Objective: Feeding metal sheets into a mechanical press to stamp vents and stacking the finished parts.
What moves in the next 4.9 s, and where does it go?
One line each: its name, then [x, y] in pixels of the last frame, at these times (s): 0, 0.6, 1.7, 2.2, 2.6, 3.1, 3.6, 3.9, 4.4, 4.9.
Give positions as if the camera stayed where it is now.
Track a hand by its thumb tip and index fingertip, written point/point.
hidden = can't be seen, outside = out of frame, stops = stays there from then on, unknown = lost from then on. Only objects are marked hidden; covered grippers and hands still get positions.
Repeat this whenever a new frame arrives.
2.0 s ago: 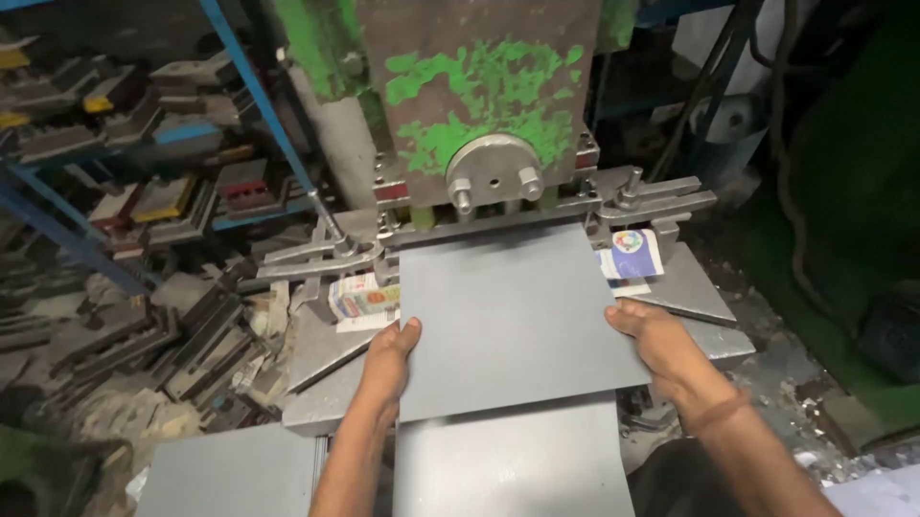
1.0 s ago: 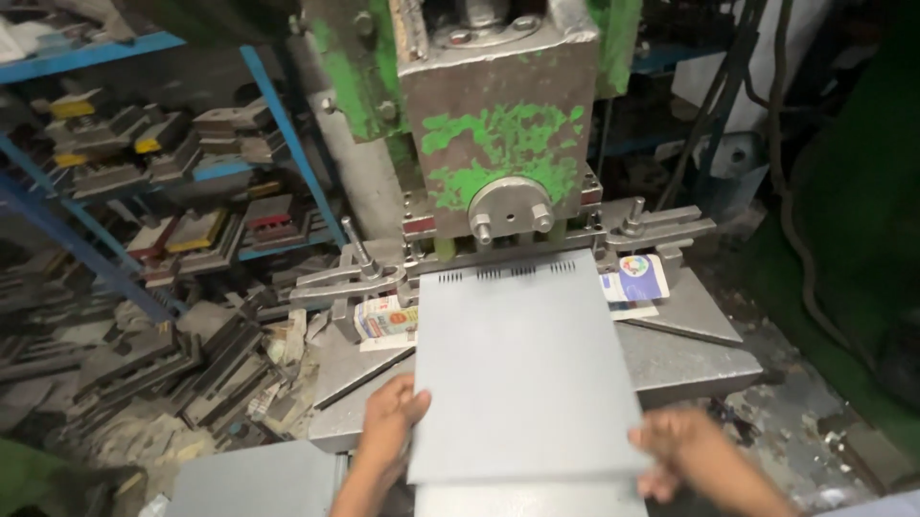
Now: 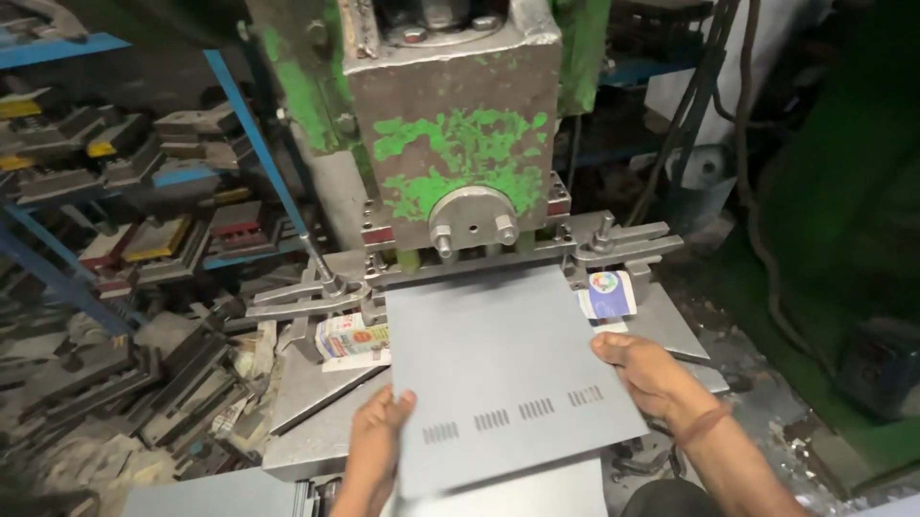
grey metal sheet: [503, 373] [501, 351] [500, 362] [460, 510] [506, 516] stops
grey metal sheet: hidden hidden hidden hidden hidden outside outside outside [493, 422] [498, 368]
left hand: [411, 397]/[420, 387] [395, 366]/[407, 360] [190, 461]/[173, 457] unknown
right hand: [601, 348]/[588, 351] [586, 333]/[569, 333] [596, 366]/[577, 370] outside outside outside outside/[614, 511] outside [617, 467]/[598, 465] [587, 371]/[577, 370]

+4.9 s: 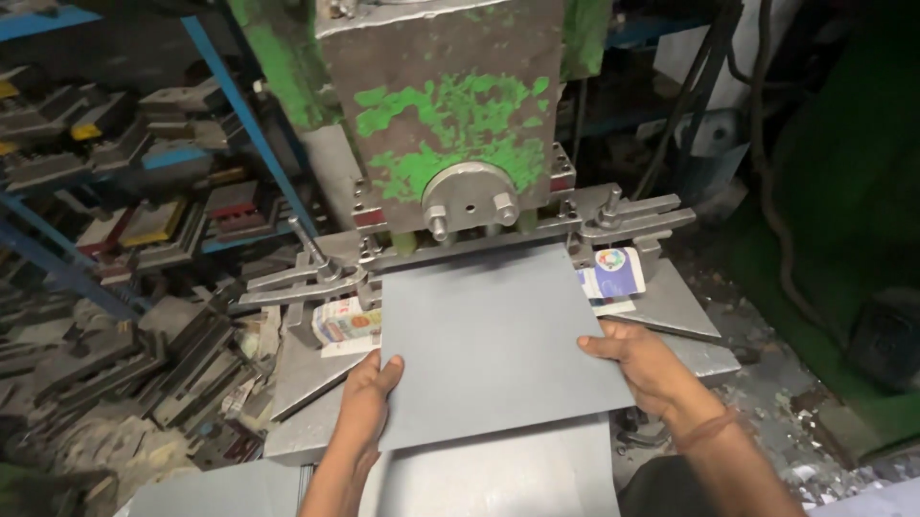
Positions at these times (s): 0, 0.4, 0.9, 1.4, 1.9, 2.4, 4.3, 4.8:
grey metal sheet: [496, 342] [484, 336] [459, 419] outside [494, 390] [504, 324] [488, 509] [488, 509]
grey metal sheet: hidden hidden hidden hidden hidden hidden [371, 439] [489, 340]
left hand: [397, 365]/[406, 345] [394, 358]/[402, 342] [392, 403]/[399, 383] [327, 381]/[337, 334] [423, 406]/[436, 394] [389, 355]/[399, 343] [305, 515]/[291, 501] [394, 344]/[403, 344]
right hand: [587, 345]/[577, 344] [584, 341]/[573, 334] [586, 394]/[617, 409] [526, 408]/[523, 397] [615, 334]/[602, 330] [582, 322]/[566, 314] [547, 437]/[532, 444] [589, 334]/[581, 331]

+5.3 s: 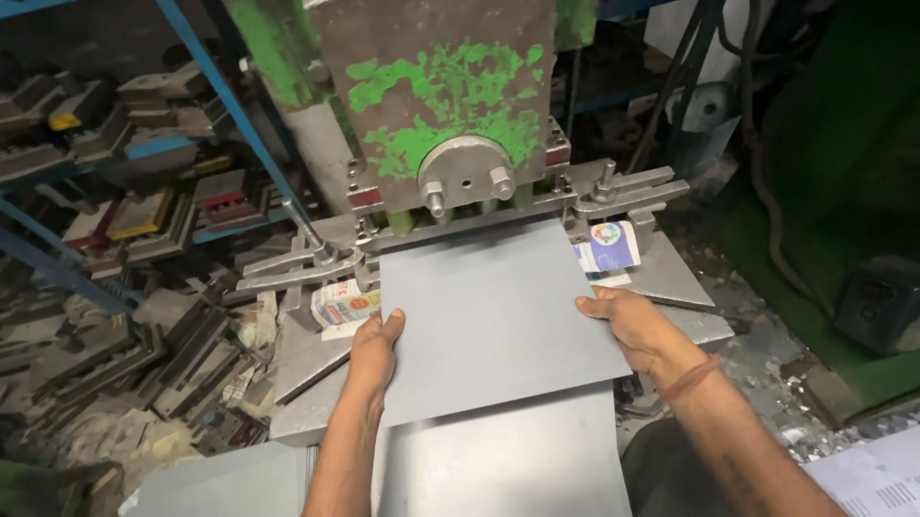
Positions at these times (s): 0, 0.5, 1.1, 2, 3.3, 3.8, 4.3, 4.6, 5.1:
grey metal sheet: [492, 319] [484, 345] outside [469, 430] [484, 337] [448, 493] outside stops
grey metal sheet: hidden hidden hidden hidden hidden hidden [303, 481] [490, 356] [497, 327]
left hand: [405, 313]/[412, 314] [409, 315]/[410, 310] [400, 380]/[409, 367] [387, 412]/[399, 396] [288, 370]/[279, 351] unknown
right hand: [583, 303]/[573, 298] [584, 302]/[582, 296] [463, 390]/[466, 370] [604, 341]/[602, 367] [574, 275]/[570, 285] [608, 445]/[603, 424] [524, 423]/[495, 444] [599, 347]/[593, 351] [581, 296]/[579, 299]

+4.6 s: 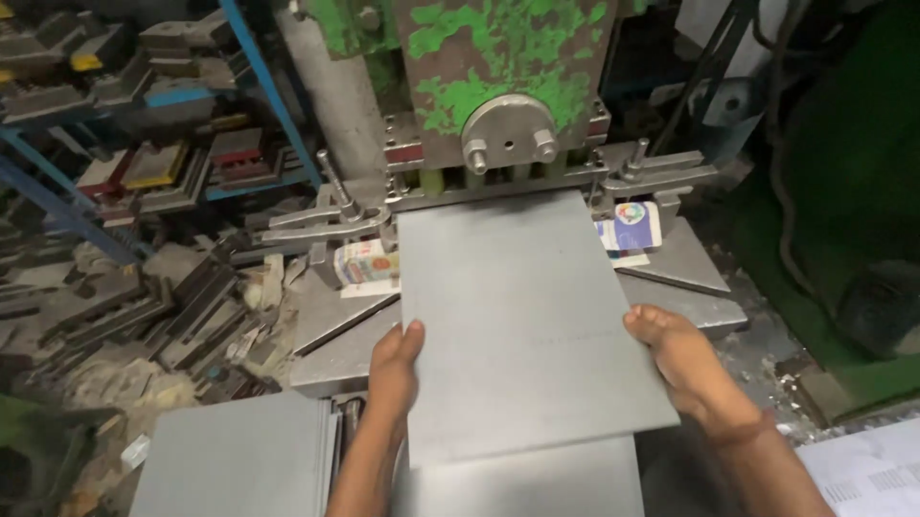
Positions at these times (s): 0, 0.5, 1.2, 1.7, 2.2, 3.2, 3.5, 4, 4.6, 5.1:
grey metal sheet: [517, 319] [522, 296] [563, 369] [492, 378] [520, 336] [521, 292] [517, 290] [473, 426] [528, 292] [525, 285]
left hand: [413, 326]/[424, 328] [435, 264]/[439, 280] [447, 393]/[435, 396] [455, 451]/[448, 414] [419, 360]/[409, 348] [430, 272]/[431, 271] [428, 280]/[428, 276] [433, 340]/[449, 328] [430, 329]/[431, 312] [428, 302]/[436, 290]
right hand: [624, 319]/[618, 323] [608, 270]/[606, 272] [676, 391]/[657, 369] [490, 498]/[481, 510] [631, 340]/[612, 338] [607, 266]/[596, 256] [605, 272]/[608, 280] [510, 367]/[521, 332] [622, 272]/[609, 271] [610, 251]/[597, 249]

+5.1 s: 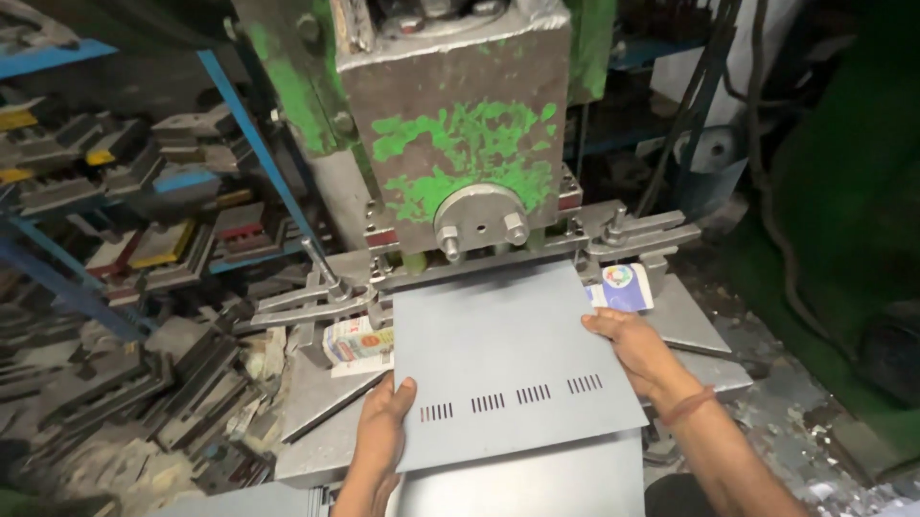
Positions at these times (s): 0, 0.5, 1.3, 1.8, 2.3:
grey metal sheet: [510, 359] [510, 356] [513, 507] outside [579, 428]
stack of vented metal sheets: [525, 481] [525, 481] [525, 481] [509, 514] [577, 418]
left hand: [408, 388]/[418, 372] [408, 381]/[418, 375] outside/[346, 511] outside/[407, 506] [487, 431]/[465, 390]
right hand: [590, 323]/[579, 319] [581, 316]/[578, 318] [608, 512]/[662, 468] outside [773, 481]/[750, 440]

